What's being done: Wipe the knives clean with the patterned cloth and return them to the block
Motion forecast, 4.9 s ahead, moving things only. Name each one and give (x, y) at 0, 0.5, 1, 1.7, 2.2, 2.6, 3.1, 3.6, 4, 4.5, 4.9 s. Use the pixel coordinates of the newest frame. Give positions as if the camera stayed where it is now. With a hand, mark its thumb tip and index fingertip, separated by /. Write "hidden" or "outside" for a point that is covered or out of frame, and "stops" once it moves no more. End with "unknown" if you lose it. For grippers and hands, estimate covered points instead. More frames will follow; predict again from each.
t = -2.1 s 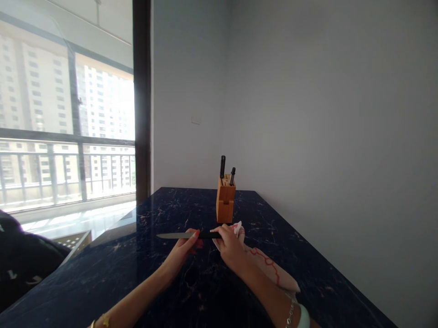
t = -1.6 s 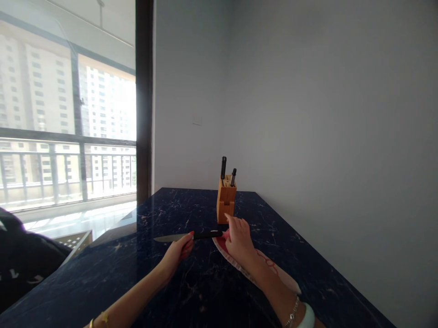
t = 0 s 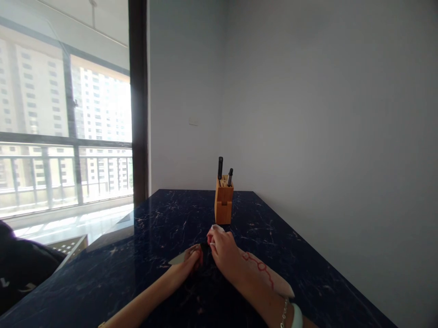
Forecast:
black-handled kitchen knife: (195, 249) (194, 243) (193, 241) (200, 231) stops
left hand: (203, 247)/(202, 260) (198, 243)/(198, 260) (195, 235)/(195, 254) (200, 239)/(203, 234) (199, 237)/(203, 235) (199, 238)/(204, 236) (197, 236)/(203, 228) (197, 235)/(203, 227) (194, 232)/(199, 224) (192, 231)/(197, 221) (190, 230)/(193, 221)
right hand: (215, 244)/(206, 240) (228, 232)/(222, 230) (209, 243)/(209, 239) (212, 232)/(213, 238) (212, 233)/(214, 241) (213, 233)/(216, 240) (215, 230)/(218, 240) (214, 230)/(218, 241) (215, 230)/(219, 241) (215, 230)/(218, 242) (218, 227)/(219, 232)

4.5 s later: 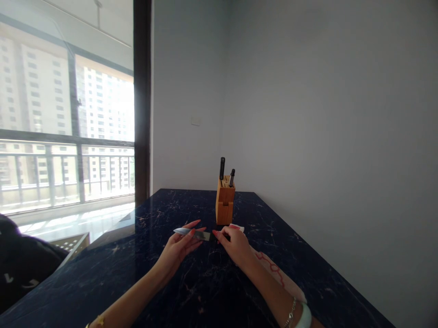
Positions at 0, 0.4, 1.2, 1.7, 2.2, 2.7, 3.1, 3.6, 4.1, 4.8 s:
black-handled kitchen knife: (205, 236) (202, 234) (193, 230) (201, 234) (201, 234) (202, 235) (201, 238) (201, 239) (199, 232) (201, 232)
pink patterned cloth: (268, 265) (268, 265) (264, 261) (258, 261) (257, 262) (256, 264) (253, 263) (254, 263) (254, 260) (255, 263)
left hand: (194, 231)/(198, 221) (191, 230)/(195, 221) (181, 229)/(183, 219) (189, 232)/(190, 221) (192, 232)/(194, 222) (192, 233)/(195, 224) (197, 237)/(200, 230) (196, 236)/(198, 229) (187, 228)/(190, 221) (191, 231)/(193, 222)
right hand: (216, 230)/(219, 242) (219, 228)/(221, 233) (234, 240)/(236, 231) (228, 230)/(224, 230) (221, 235)/(214, 237) (221, 234)/(216, 237) (212, 238)/(208, 243) (214, 240)/(209, 245) (226, 230)/(222, 235) (219, 235)/(214, 240)

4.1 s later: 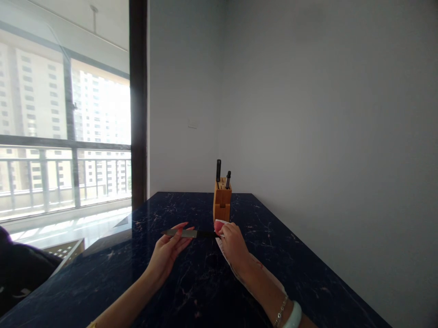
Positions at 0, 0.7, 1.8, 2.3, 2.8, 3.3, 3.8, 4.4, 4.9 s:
black-handled kitchen knife: (195, 234) (197, 234) (185, 225) (205, 226) (252, 174) (238, 172) (233, 179) stops
pink patterned cloth: (250, 261) (251, 264) (218, 252) stops
left hand: (184, 231)/(186, 224) (187, 234)/(190, 225) (172, 228)/(174, 219) (185, 233)/(191, 228) (191, 239)/(199, 236) (188, 238)/(195, 236) (183, 235)/(191, 234) (181, 244)/(187, 233) (186, 234)/(190, 221)
right hand: (222, 232)/(218, 237) (216, 237)/(210, 242) (204, 226)/(205, 218) (222, 215)/(215, 218) (258, 166)/(257, 168) (238, 165)/(239, 169) (231, 174)/(235, 174) (232, 238)/(237, 240) (244, 265)/(249, 259)

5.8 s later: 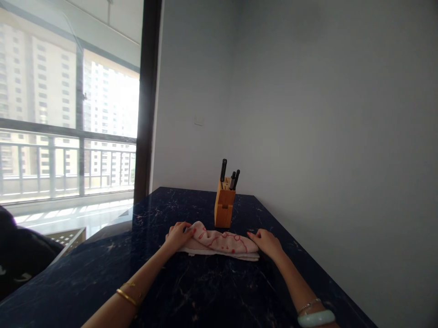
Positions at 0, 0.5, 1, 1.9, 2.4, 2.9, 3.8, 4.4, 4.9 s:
pink patterned cloth: (220, 242) (217, 243) (216, 245) (216, 246) (216, 245) (217, 247) (218, 250) (219, 248) (202, 249)
left hand: (193, 230)/(191, 227) (184, 233)/(186, 235) (192, 227)/(187, 237) (185, 235)/(179, 243) (186, 230)/(187, 228) (186, 235)/(184, 235) (192, 232)/(193, 229) (233, 285)/(231, 257) (234, 288)/(230, 257)
right hand: (250, 233)/(256, 241) (248, 236)/(251, 238) (246, 236)/(252, 245) (251, 235)/(256, 245) (246, 236)/(250, 240) (247, 231)/(250, 236) (252, 237)/(261, 249) (251, 229)/(255, 235) (211, 221)/(213, 221)

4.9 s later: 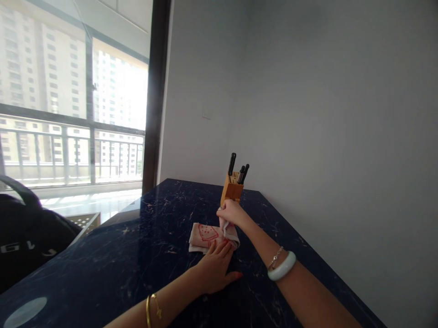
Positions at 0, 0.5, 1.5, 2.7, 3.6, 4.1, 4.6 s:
pink patterned cloth: (214, 237) (202, 238) (212, 236) (209, 235) (209, 237) (232, 235) (254, 233)
right hand: (219, 213)/(222, 212) (194, 223)/(201, 221) (234, 232)/(232, 231) (221, 234)/(228, 245) (223, 235)/(228, 243) unknown

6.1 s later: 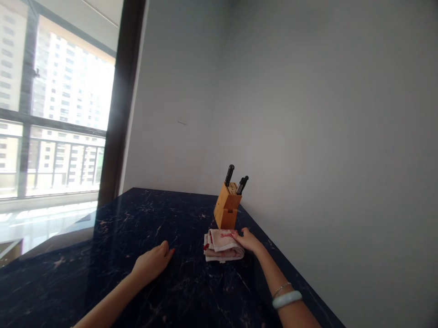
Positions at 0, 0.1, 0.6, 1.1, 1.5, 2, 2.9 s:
pink patterned cloth: (222, 244) (224, 245) (237, 242) (240, 239) stops
left hand: (173, 249)/(167, 257) (173, 249)/(167, 257) (174, 252)/(168, 258) (173, 252)/(169, 258) (172, 253)/(169, 256) (180, 250)/(177, 253) (185, 264)/(190, 247)
right hand: (233, 233)/(240, 231) (234, 237)/(239, 235) (246, 232)/(247, 229) (221, 212)/(238, 207) (225, 214)/(240, 206) (231, 228)/(235, 211) (191, 265)/(190, 247)

